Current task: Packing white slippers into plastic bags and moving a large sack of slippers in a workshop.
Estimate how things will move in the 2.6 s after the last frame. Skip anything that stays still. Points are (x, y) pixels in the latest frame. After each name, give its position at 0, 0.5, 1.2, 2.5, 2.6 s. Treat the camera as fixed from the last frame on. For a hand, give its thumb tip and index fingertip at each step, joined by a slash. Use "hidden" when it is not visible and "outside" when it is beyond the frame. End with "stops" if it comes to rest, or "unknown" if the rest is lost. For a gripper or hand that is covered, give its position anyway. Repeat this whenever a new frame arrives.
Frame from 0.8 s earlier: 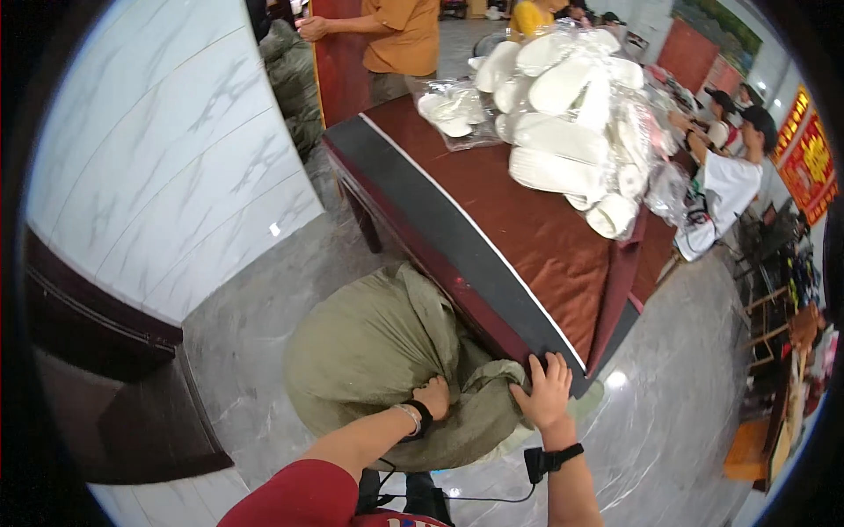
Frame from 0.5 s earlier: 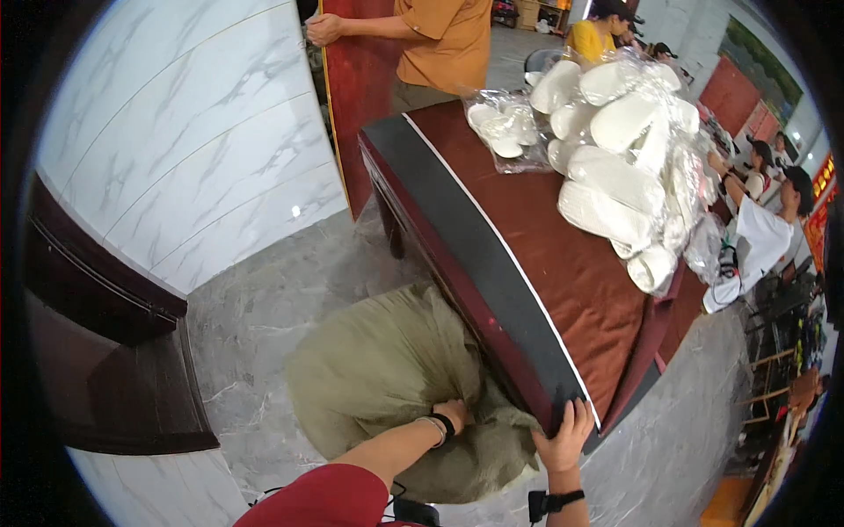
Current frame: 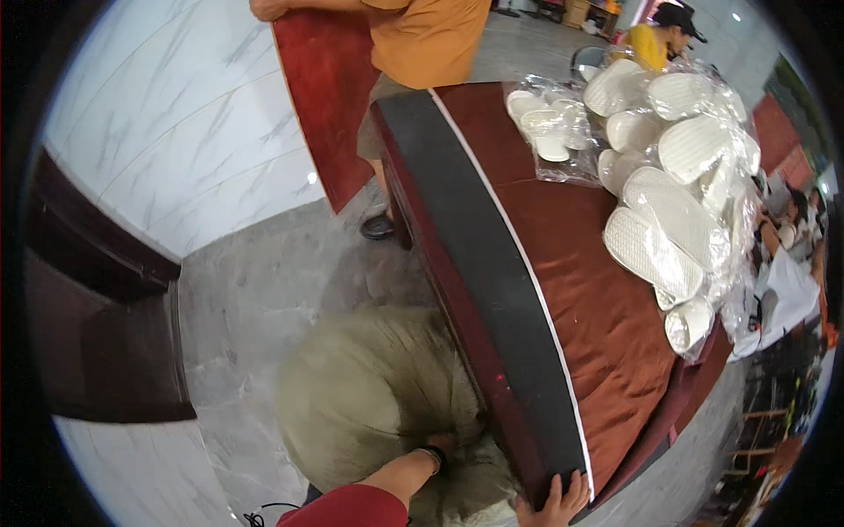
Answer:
large full green woven sack: (376, 402) (399, 399) (406, 404) (640, 431) (640, 431)
empty crumpled green sack: (582, 495) (582, 495) (582, 495) (553, 446) (549, 446)
left hand: (478, 452)/(475, 450) (480, 437)/(476, 423) (478, 477)/(485, 466) (667, 438)/(670, 407) (663, 441)/(666, 413)
right hand: (542, 501)/(578, 482) (528, 513)/(541, 489) (527, 509)/(535, 492) (560, 476)/(567, 469) (556, 481)/(558, 476)

